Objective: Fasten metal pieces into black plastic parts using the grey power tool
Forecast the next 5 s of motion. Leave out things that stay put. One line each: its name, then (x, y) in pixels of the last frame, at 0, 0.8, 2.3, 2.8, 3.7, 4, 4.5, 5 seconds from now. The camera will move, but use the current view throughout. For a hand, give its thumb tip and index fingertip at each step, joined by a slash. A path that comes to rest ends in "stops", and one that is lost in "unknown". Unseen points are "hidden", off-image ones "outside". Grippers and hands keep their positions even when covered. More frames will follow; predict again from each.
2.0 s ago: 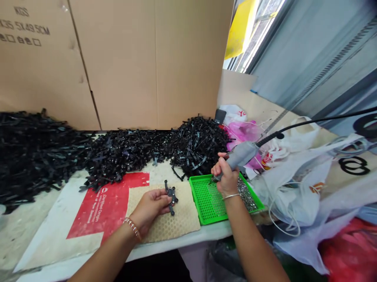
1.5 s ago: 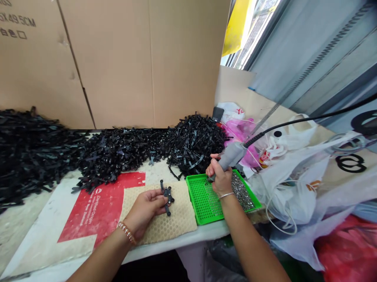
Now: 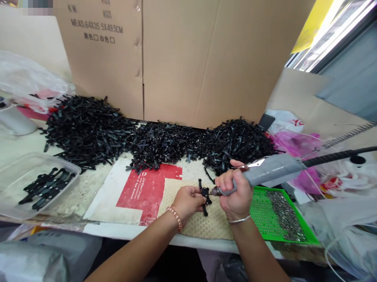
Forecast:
grey power screwdriver: (266, 172) (260, 175) (259, 178) (287, 180) (277, 181) (251, 176) (251, 176) (265, 165)
right hand: (235, 171)/(232, 164) (232, 171)/(229, 167) (230, 174)/(228, 168) (252, 179)/(248, 169) (240, 204)/(233, 197) (258, 211)/(245, 201) (245, 210)/(235, 199) (258, 183)/(276, 162)

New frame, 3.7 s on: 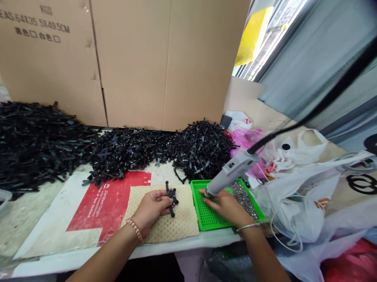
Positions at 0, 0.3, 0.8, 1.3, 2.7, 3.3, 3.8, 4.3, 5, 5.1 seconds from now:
grey power screwdriver: (232, 172) (213, 170) (213, 170) (221, 159) (232, 170) (229, 168) (225, 165) (214, 165) (212, 167) (212, 167)
right hand: (205, 198)/(199, 193) (219, 202)/(209, 194) (210, 203)/(202, 194) (211, 177)/(225, 156) (214, 169)/(212, 168) unknown

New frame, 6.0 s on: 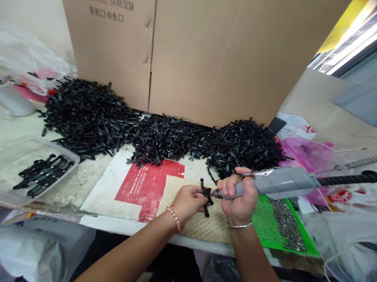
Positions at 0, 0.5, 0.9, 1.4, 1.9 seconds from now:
grey power screwdriver: (274, 184) (275, 184) (274, 187) (263, 177) (260, 175)
right hand: (248, 178)/(238, 172) (247, 178)/(238, 173) (243, 180)/(235, 174) (232, 178)/(227, 174) (232, 176)/(226, 173)

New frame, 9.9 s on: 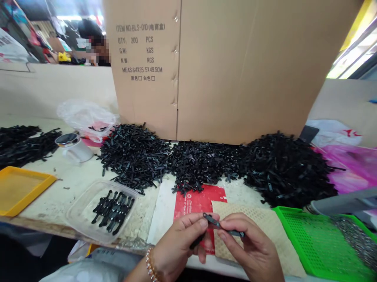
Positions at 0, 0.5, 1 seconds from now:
black plastic link arm: (223, 226) (244, 253) (248, 270)
flat black plastic strip: (200, 236) (230, 260) (235, 277)
left hand: (210, 220)/(217, 221) (244, 262)/(243, 242) (247, 277)/(248, 256)
right hand: (224, 233)/(224, 230) (244, 261)/(247, 262) (251, 279)/outside

